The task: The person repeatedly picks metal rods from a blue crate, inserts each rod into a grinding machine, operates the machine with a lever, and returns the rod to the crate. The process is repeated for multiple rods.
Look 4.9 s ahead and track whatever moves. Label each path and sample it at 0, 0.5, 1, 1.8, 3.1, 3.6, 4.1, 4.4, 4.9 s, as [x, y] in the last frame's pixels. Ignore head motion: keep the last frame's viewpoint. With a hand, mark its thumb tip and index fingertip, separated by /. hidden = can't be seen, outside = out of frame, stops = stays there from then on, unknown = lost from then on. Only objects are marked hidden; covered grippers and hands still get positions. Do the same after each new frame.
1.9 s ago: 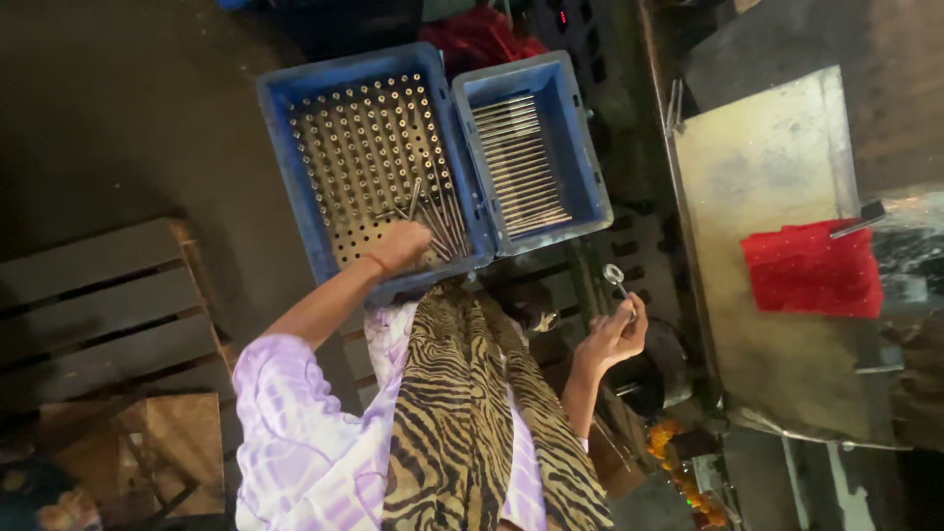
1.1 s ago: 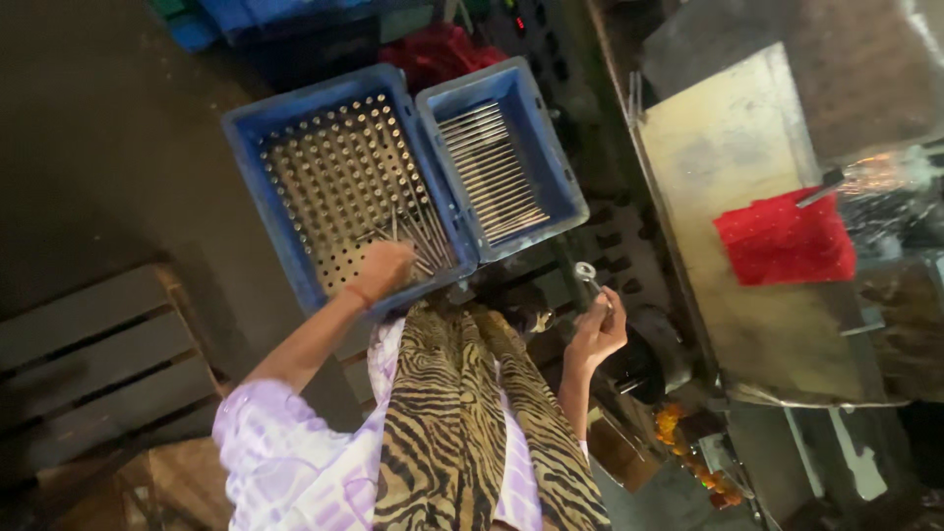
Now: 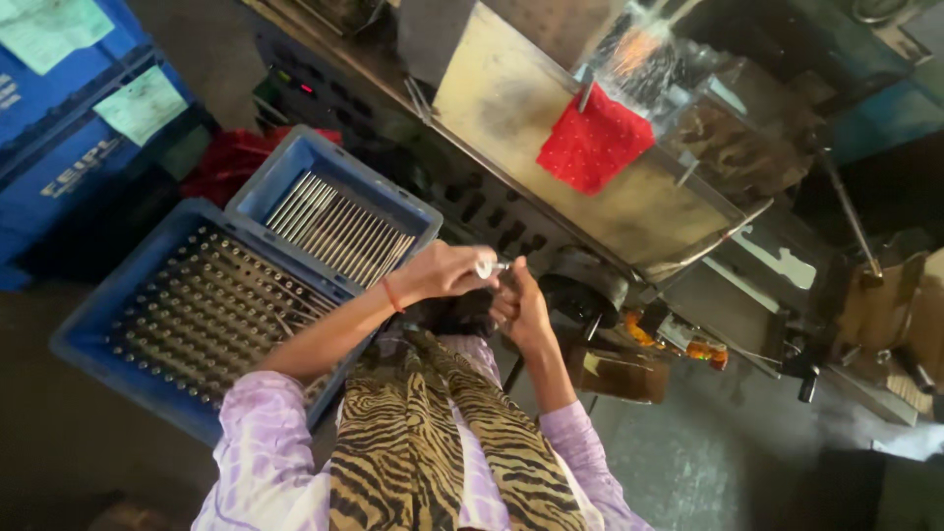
steel ring clamp with screw: [487, 268] [503, 245] [523, 233] [553, 197] [624, 168] [702, 38] [666, 12] [668, 14] outside
steel rod: [475, 274] [490, 255] [508, 244] [514, 251] [574, 212] [678, 91] [654, 49] [658, 55] [663, 26]
steel rod: hidden hidden hidden hidden hidden outside outside [683, 20] [678, 9]
left hand: [492, 281]/[490, 255] [527, 255]/[514, 249] [544, 246]/[535, 244] [573, 201]/[563, 209] [655, 170]/[640, 173] [734, 28]/[726, 37] outside [692, 2]/outside outside
right hand: [527, 257]/[506, 283] [530, 268]/[534, 267] [542, 271]/[547, 285] [596, 233]/[597, 230] [653, 210]/[643, 221] [890, 171]/[889, 172] [893, 220]/[874, 244] [908, 218]/[885, 239] [907, 220]/[887, 236]

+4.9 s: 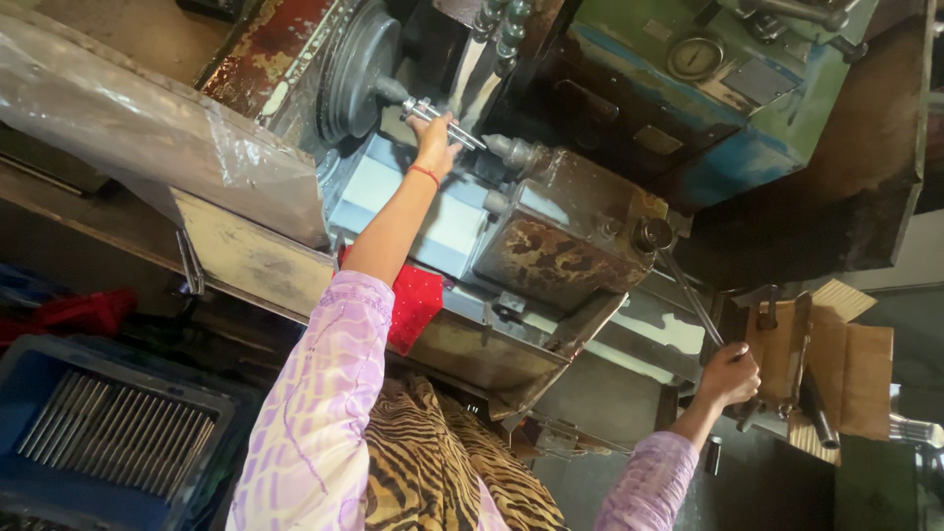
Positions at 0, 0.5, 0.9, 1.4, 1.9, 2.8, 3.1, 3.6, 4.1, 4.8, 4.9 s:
steel ring clamp with screw: [422, 109] [414, 106] [413, 105] [383, 121] hidden hidden hidden hidden hidden hidden hidden
steel ring clamp with screw: [410, 108] [402, 109] [400, 107] [418, 98] [237, 342] [87, 504] [54, 513] [95, 466] [202, 489] [203, 496] [217, 489]
steel rod: [441, 130] [433, 122] [432, 122] [420, 167] [164, 392] outside outside outside outside stops
long steel machine lever: [696, 302] [690, 304] [703, 321] stops
left hand: [454, 105]/[425, 92] [441, 90]/[414, 86] [438, 86]/[411, 86] [440, 116]/[437, 120] [249, 350]/[220, 348] outside outside [136, 491]/[135, 485] outside outside outside
right hand: [749, 335]/[736, 347] [730, 345]/[721, 360] [693, 364]/[723, 350] [568, 461]/[561, 455] [476, 435]/[471, 417] [123, 481]/[113, 489] outside/[74, 506] [96, 519]/[110, 499] [198, 526]/[219, 503] outside/[218, 507] [217, 525]/[232, 501]

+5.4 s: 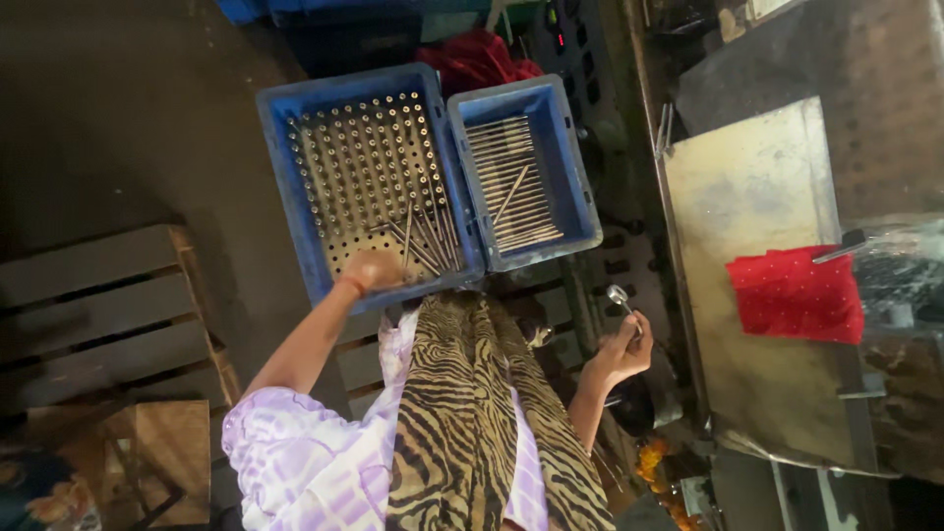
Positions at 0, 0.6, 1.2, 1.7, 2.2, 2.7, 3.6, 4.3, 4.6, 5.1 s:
steel ring clamp with screw: [618, 296] [604, 296] [606, 296] [610, 285] [614, 322] [607, 323] [620, 351] [648, 363] [705, 366] [940, 328]
steel rod: hidden hidden [410, 244] [561, 306] [594, 323] [601, 328] [610, 352] [633, 361] [650, 364] [879, 343]
left hand: [410, 268]/[395, 271] [379, 292]/[371, 294] [420, 262]/[411, 263] [599, 299]/[619, 276] [617, 343]/[624, 325] [624, 355]/[624, 336] [636, 380]/[629, 366] [664, 389]/[651, 380] [713, 387]/[702, 382] outside
right hand: [632, 317]/[632, 313] [617, 317]/[619, 311] [620, 317]/[622, 309] [626, 322]/[624, 311] [624, 365]/[631, 357] [637, 370]/[601, 366] [624, 389]/[615, 393] [641, 418]/[632, 437] [691, 415]/[678, 428] outside

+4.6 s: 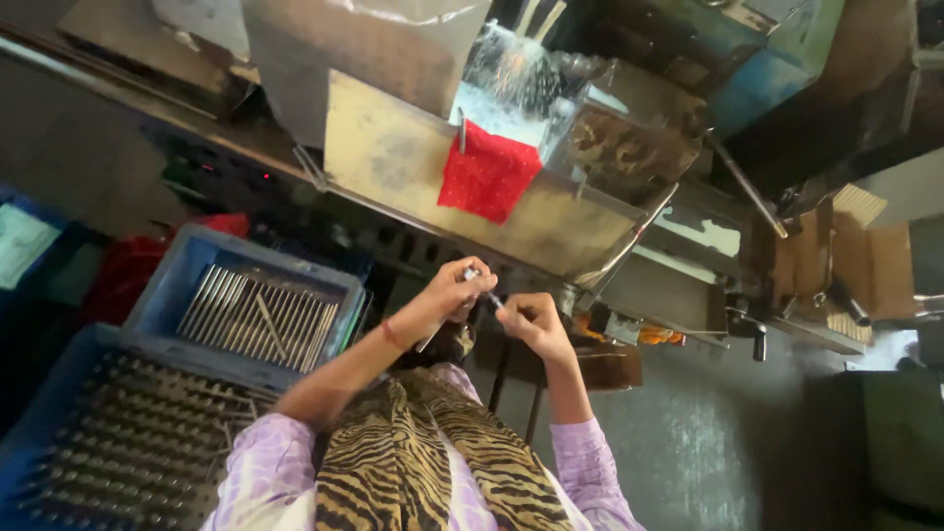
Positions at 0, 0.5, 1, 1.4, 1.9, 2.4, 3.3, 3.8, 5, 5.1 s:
steel ring clamp with screw: hidden hidden outside outside [519, 1] outside [507, 1] outside [455, 143] [433, 169]
steel ring clamp with screw: [472, 274] [555, 88] [531, 29] [522, 31] [522, 33] outside [506, 12] [508, 9] [498, 3] [498, 3]
steel rod: hidden hidden [544, 19] [544, 19] [538, 22] [555, 15] [527, 19] [530, 17] [453, 179] [440, 193]
steel rod: [443, 317] [543, 135] [541, 68] [531, 65] [535, 56] [557, 27] [529, 28] [533, 25] [525, 16] [525, 16]
long steel machine lever: [746, 186] [746, 186] [752, 161] [749, 167] [744, 165] [748, 159] [744, 163] [746, 174] [753, 180] [753, 180]
left hand: [489, 280]/[483, 284] [575, 67]/[567, 81] [555, 3]/[549, 8] [539, 8]/[534, 7] [540, 5]/outside outside [537, 1]/outside outside [452, 141]/[458, 163] [423, 155]/[436, 163]
right hand: [501, 313]/[511, 327] [732, 156]/[736, 173] [785, 160]/[779, 185] [785, 164]/[778, 194] [782, 170]/[773, 198] [795, 161]/[783, 187] [785, 168]/[778, 194] [780, 187]/[777, 209] [579, 170]/[596, 176] [566, 152]/[583, 162]

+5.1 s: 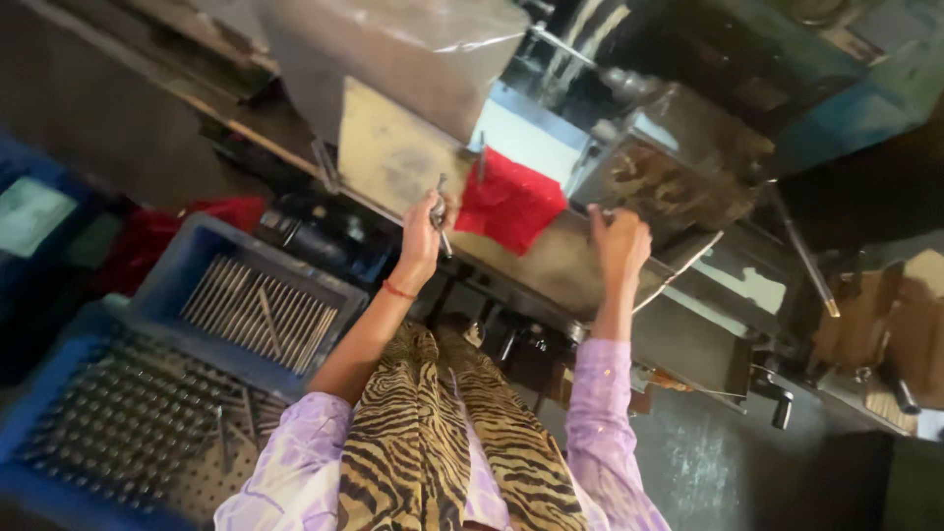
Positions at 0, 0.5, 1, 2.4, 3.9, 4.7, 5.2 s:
steel ring clamp with screw: [438, 212] [365, 277] [330, 305] [414, 318] [351, 289] [363, 344] [363, 338]
steel rod: [444, 236] [400, 282] [381, 313] [415, 300] [313, 330] [270, 338] [270, 338]
small metal ring gauge: [605, 217] [416, 294] [407, 340] hidden hidden hidden hidden
left hand: [432, 191]/[447, 200] [366, 263]/[375, 251] [331, 281]/[338, 268] [439, 299]/[427, 325] [298, 341]/[307, 333] outside/[218, 530] [182, 522]/[189, 521]
right hand: [591, 205]/[610, 216] [404, 289]/[414, 289] [407, 343]/[412, 344] [473, 319]/[459, 326] [383, 307]/[390, 299] [387, 359]/[394, 349] [387, 354]/[392, 342]

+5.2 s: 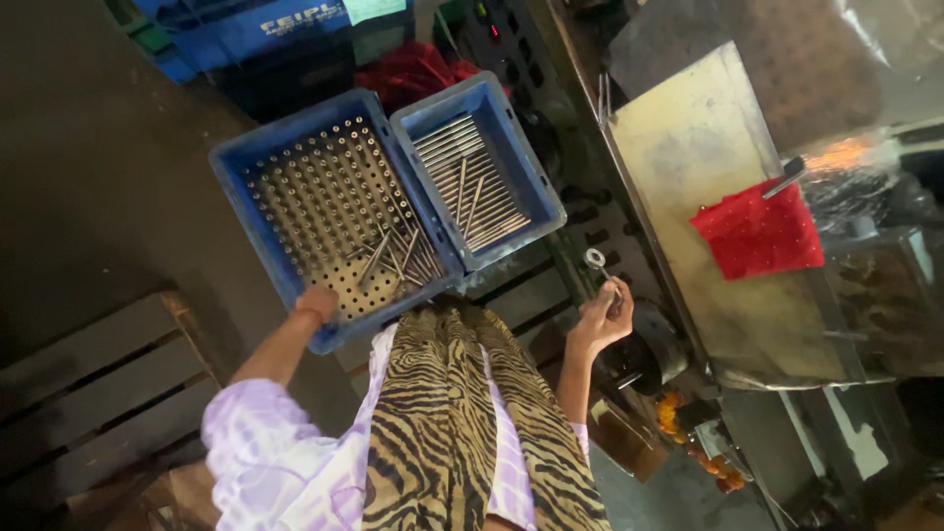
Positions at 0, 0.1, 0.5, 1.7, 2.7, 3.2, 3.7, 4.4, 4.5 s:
steel ring clamp with screw: [596, 260] [594, 262] [589, 262] [625, 292] [736, 351] [764, 329] [789, 300] [833, 275] [851, 282]
steel rod: hidden hidden [325, 305] [520, 284] [698, 364] [714, 331] [786, 296] [796, 276] [806, 285]
left hand: [334, 301]/[335, 304] [335, 301]/[334, 305] [334, 302]/[327, 299] [536, 245]/[555, 246] [767, 380]/[761, 372] [783, 357]/[769, 350] [812, 327]/[804, 311] [855, 294]/[843, 289] [871, 304]/[857, 297]
right hand: [609, 284]/[611, 278] [608, 286]/[610, 280] [603, 283]/[607, 278] [644, 322]/[642, 311] [751, 398]/[723, 395] [766, 366]/[767, 365] [786, 338]/[783, 337] [806, 324]/[808, 344] [837, 339]/[834, 360]

